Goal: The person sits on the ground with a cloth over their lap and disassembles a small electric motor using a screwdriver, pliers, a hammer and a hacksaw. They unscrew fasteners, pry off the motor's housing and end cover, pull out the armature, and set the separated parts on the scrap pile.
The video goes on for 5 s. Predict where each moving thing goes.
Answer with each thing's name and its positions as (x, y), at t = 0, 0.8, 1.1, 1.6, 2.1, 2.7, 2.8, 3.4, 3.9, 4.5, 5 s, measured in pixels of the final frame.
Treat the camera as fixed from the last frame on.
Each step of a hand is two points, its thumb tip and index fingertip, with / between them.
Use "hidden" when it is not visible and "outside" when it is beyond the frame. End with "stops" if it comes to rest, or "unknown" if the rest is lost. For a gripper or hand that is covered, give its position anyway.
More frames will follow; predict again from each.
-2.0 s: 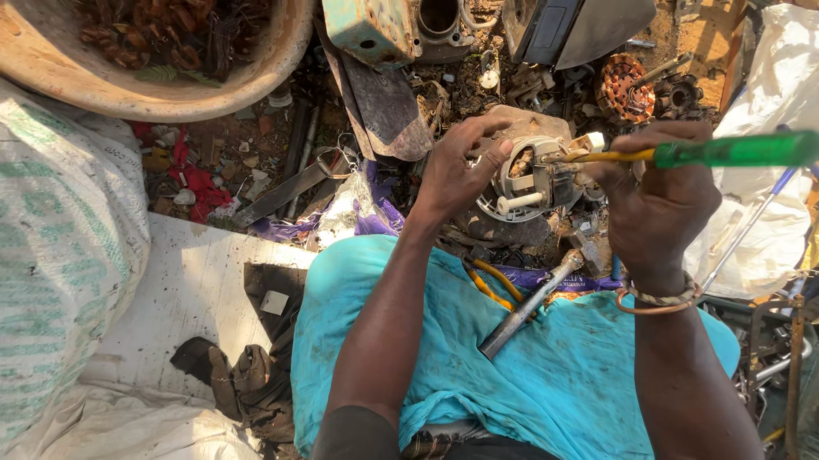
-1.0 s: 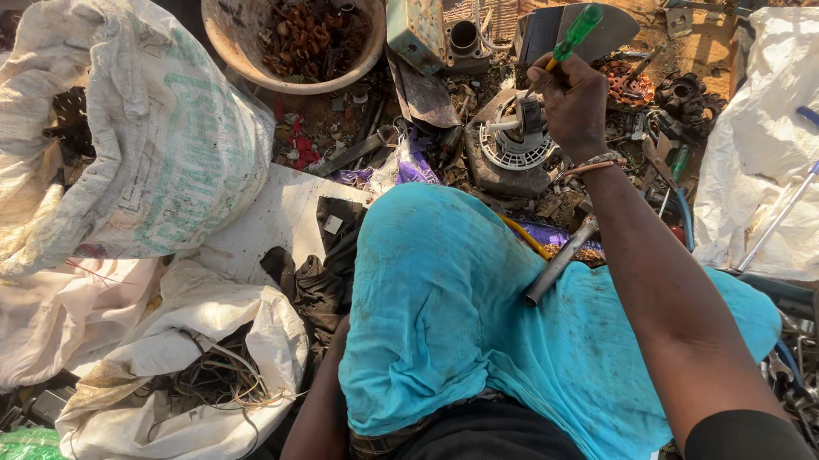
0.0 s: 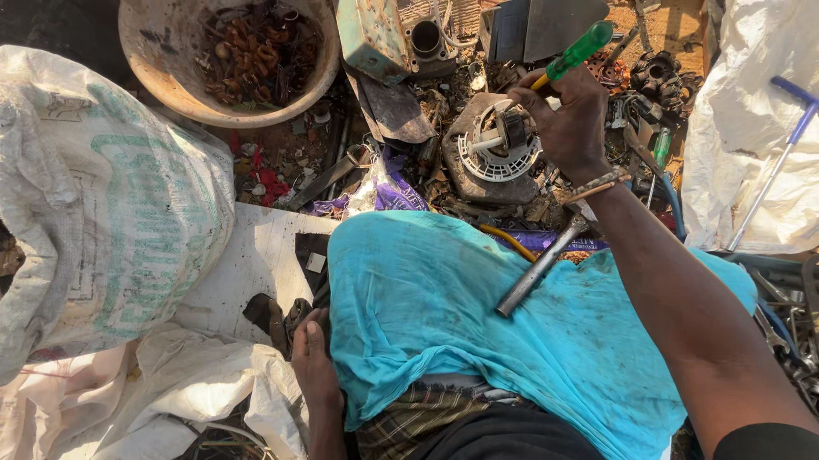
green-handled screwdriver with yellow shaft: (548, 77) (595, 120) (580, 115) (572, 90) (609, 83) (592, 92) (588, 91) (596, 90) (599, 107) (604, 89) (574, 85)
small electric motor with white plastic housing: (502, 138) (515, 148) (507, 142) (519, 147) (522, 146) (516, 140) (518, 143) (521, 144) (518, 140) (512, 137) (510, 136)
left hand: (310, 322)/(319, 310) (520, 188)/(499, 213) (486, 152)/(477, 185) (516, 161)/(528, 135) (518, 148)/(524, 141) (516, 128)/(527, 117) (521, 137)/(539, 121) (523, 144)/(542, 124) (526, 133)/(541, 122) (486, 119)/(501, 116) (495, 117)/(498, 126)
right hand: (510, 93)/(525, 86) (538, 124)/(551, 111) (523, 124)/(537, 96) (542, 113)/(547, 91) (570, 91)/(590, 76) (552, 99)/(560, 85) (548, 100)/(561, 85) (548, 97)/(569, 76) (645, 63)/(644, 75) (699, 63)/(658, 102) (687, 29)/(621, 84)

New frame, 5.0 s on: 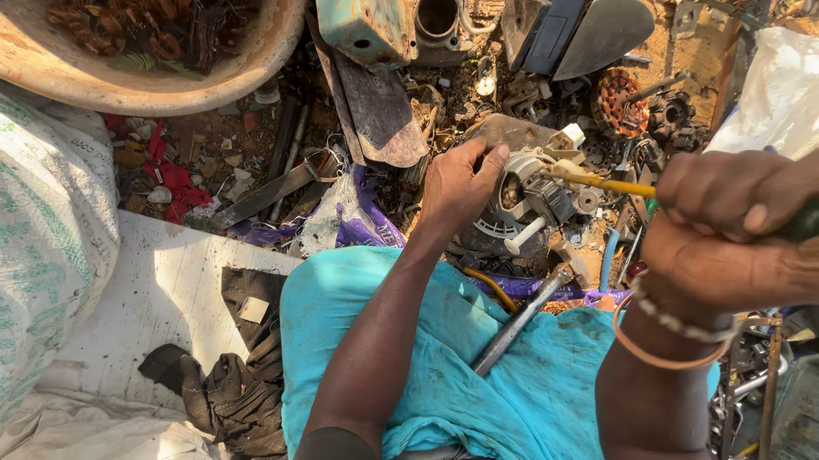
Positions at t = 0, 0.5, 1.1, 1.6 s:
green-handled screwdriver with yellow shaft: (665, 193) (662, 166) (651, 147) (628, 138)
left hand: (503, 149)/(497, 152) (498, 152)/(494, 153) (371, 174)/(370, 167) (384, 352)/(383, 337)
right hand: outside/(739, 225) (810, 132)/(721, 172) (667, 145)/(709, 133) (589, 127)/(654, 100)

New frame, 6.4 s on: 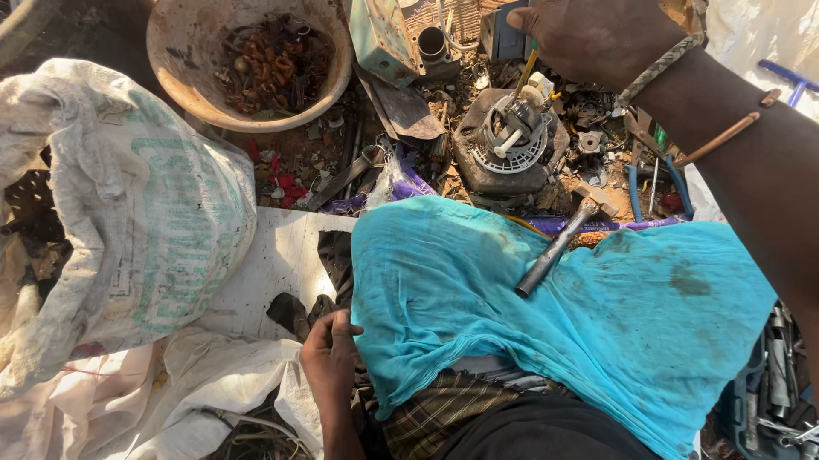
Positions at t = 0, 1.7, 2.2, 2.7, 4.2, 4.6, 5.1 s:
green-handled screwdriver with yellow shaft: (535, 51) hidden (548, 53) (578, 64) (579, 69) (609, 76) (601, 76)
small electric motor with white plastic housing: (512, 130) (512, 130) (512, 130) (520, 136) (529, 144) stops
left hand: (342, 310)/(352, 308) (435, 301)/(450, 306) (396, 178)/(409, 181) (542, 107)/(554, 95) (531, 133)/(536, 122) stops

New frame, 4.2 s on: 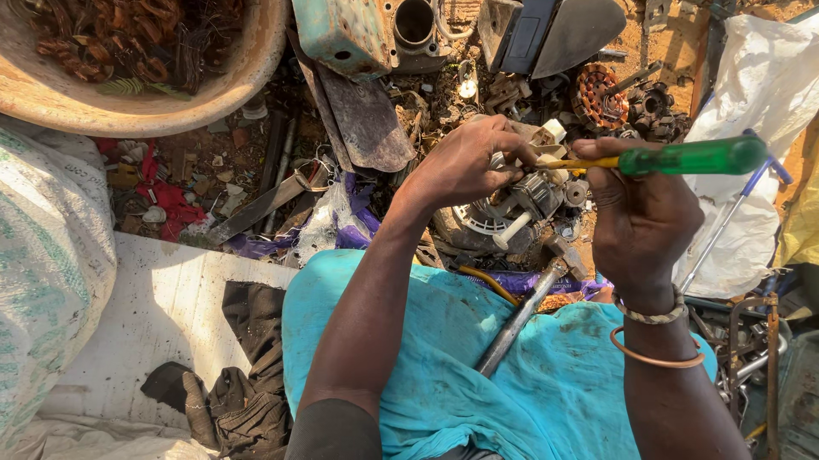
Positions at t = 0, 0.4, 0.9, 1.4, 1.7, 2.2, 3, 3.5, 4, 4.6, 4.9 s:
green-handled screwdriver with yellow shaft: (633, 162) (663, 178) (655, 178) (658, 174) (653, 179) (661, 182) (653, 185) (662, 162) (691, 192) (641, 232) (572, 206)
right hand: (578, 168)/(591, 153) (612, 170)/(630, 166) (602, 173)/(623, 165) (611, 171)/(635, 163) (601, 172)/(630, 160) (593, 163)/(623, 148) (581, 178)/(609, 155) (588, 177)/(615, 154) (649, 184)/(682, 179) (605, 219)/(613, 213) (521, 221)/(565, 176)

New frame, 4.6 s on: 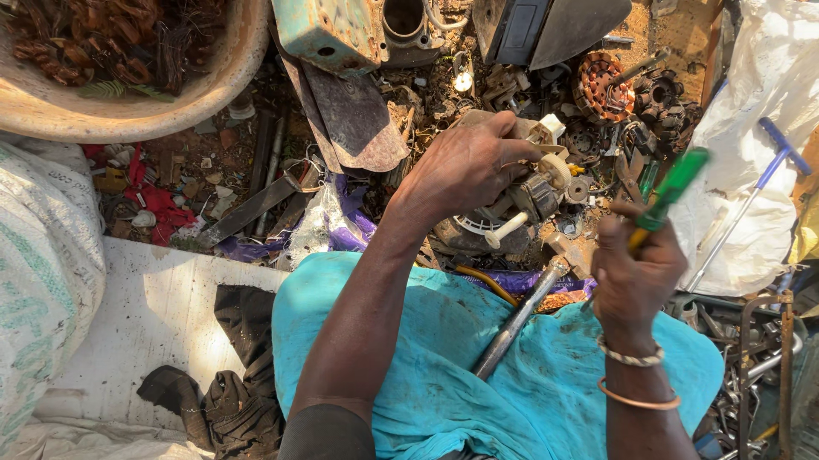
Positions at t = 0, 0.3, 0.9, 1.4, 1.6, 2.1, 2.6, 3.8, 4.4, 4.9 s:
green-handled screwdriver with yellow shaft: (644, 230) (571, 203) (586, 203) (577, 203) (583, 203) (577, 200) (581, 268) (640, 287) (611, 270) (616, 236)
small electric motor with white plastic housing: (517, 187) (519, 187) (520, 184) (520, 187) (519, 185) (511, 187) (514, 182) (515, 195) (514, 196) (502, 197)
left hand: (519, 175)/(532, 158) (515, 171)/(535, 151) (523, 168)/(521, 158) (524, 178)/(528, 160) (519, 179)/(524, 162) (512, 182)/(518, 168) (542, 232)/(537, 152) (482, 223)/(514, 167) (535, 207)/(494, 131) (523, 189)/(491, 151)
right hand: (605, 217)/(615, 210) (517, 219)/(564, 171) (530, 208)/(563, 164) (529, 213)/(560, 182) (532, 209)/(564, 174) (539, 206)/(565, 159) (567, 255)/(558, 244) (734, 357)/(636, 280) (616, 304)/(630, 248) (632, 260)/(628, 233)

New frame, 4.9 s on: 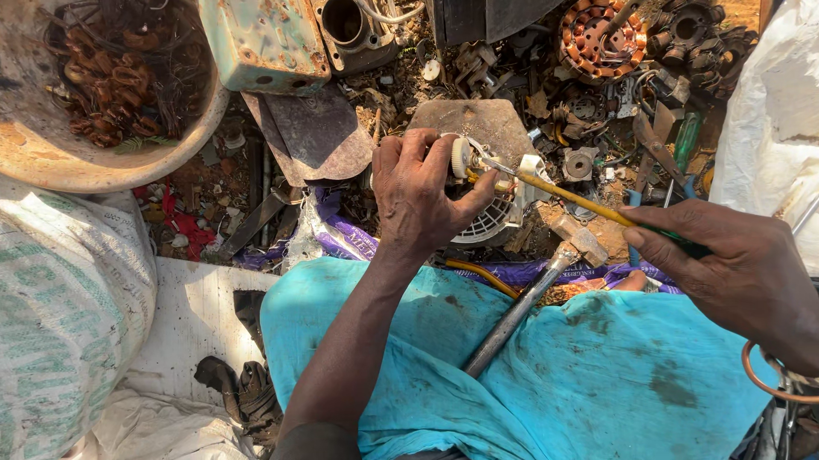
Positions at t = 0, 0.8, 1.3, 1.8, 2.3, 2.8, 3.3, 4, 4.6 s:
green-handled screwdriver with yellow shaft: (617, 218) (620, 191) (624, 181) (631, 176) (639, 171) (634, 185) (641, 179) (650, 176) (668, 159)
left hand: (495, 178)/(454, 143) (504, 185)/(461, 155) (499, 177)/(459, 154) (497, 175)/(456, 152) (501, 175)/(458, 156) (497, 176)/(458, 152) (499, 176)/(462, 156) (500, 177)/(462, 155) (497, 180)/(491, 159)
right hand: (636, 245)/(633, 213) (658, 210)/(642, 193) (646, 198)/(644, 173) (675, 207)/(667, 180) (671, 213)/(662, 161) (652, 218)/(648, 176) (672, 193)/(670, 180) (675, 197)/(669, 160) (765, 157)/(771, 160)

